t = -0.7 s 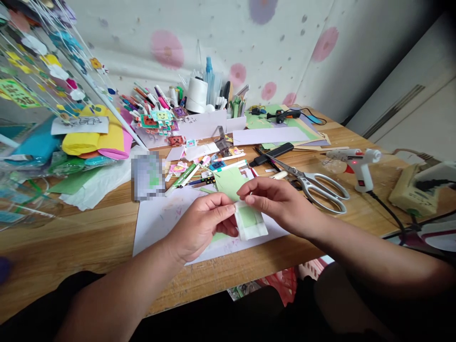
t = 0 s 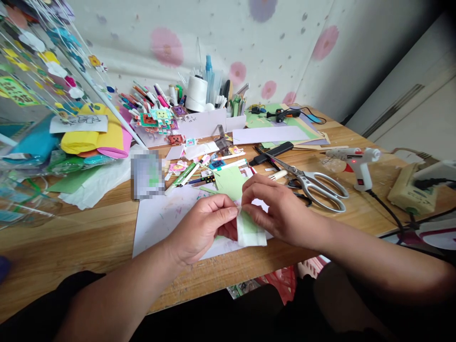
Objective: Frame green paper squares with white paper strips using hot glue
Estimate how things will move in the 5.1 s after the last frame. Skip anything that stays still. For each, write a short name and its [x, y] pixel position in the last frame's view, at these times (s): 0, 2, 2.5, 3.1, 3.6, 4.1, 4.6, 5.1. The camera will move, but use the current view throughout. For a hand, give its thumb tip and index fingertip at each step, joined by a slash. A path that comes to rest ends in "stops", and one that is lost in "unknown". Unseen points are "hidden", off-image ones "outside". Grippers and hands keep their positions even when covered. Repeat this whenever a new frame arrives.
green paper square with white border: [251, 229] [224, 185] [229, 195] [228, 196] [229, 197] [231, 201] [230, 198] [232, 203]
white hot glue gun: hidden hidden [282, 198] [276, 197] [278, 199] [291, 199] [291, 197] [290, 205]
left hand: [243, 209]/[236, 219] [210, 178]/[208, 183] [220, 184]/[218, 192] [220, 186]/[218, 193] [221, 187]/[220, 194] [219, 189]/[219, 196] [218, 188]/[217, 197] [223, 192]/[221, 199]

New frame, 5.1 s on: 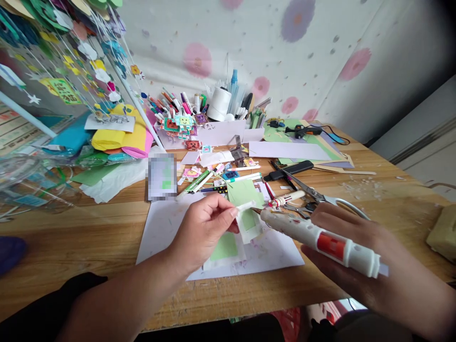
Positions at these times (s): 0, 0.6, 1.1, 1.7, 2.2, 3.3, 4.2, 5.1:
green paper square with white border: [248, 222] [257, 236] [260, 242] [264, 237] [259, 235] [243, 216] [249, 214] [244, 217]
white hot glue gun: [321, 241] [307, 202] [294, 198] [297, 196] [314, 193] [313, 229] [337, 217] [319, 241]
left hand: [240, 209]/[236, 216] [244, 220]/[247, 220] [246, 215]/[246, 225] [253, 223]/[247, 236] [249, 218]/[246, 226] [234, 208]/[237, 213] [234, 204]/[234, 210] [234, 207]/[236, 214]
right hand: [312, 247]/[318, 259] [285, 209]/[283, 218] [263, 223]/[272, 208] [271, 221]/[276, 208] [286, 218]/[287, 206] [291, 252]/[284, 243] [307, 242]/[302, 234] [295, 250]/[270, 236]

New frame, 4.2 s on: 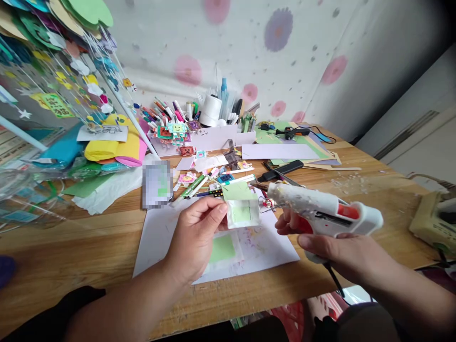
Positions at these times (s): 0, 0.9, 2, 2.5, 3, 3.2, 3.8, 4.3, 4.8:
white hot glue gun: [322, 211] [308, 234] [312, 235] [350, 214] [306, 244] [308, 248] [315, 244] [340, 235] [336, 235]
right hand: [297, 237]/[293, 229] [287, 245]/[263, 234] [298, 246]/[280, 244] [319, 239]/[309, 221] [297, 254]/[280, 253] [305, 262]/[292, 262] [307, 254]/[288, 251] [316, 244]/[293, 241] [314, 244]/[289, 237]

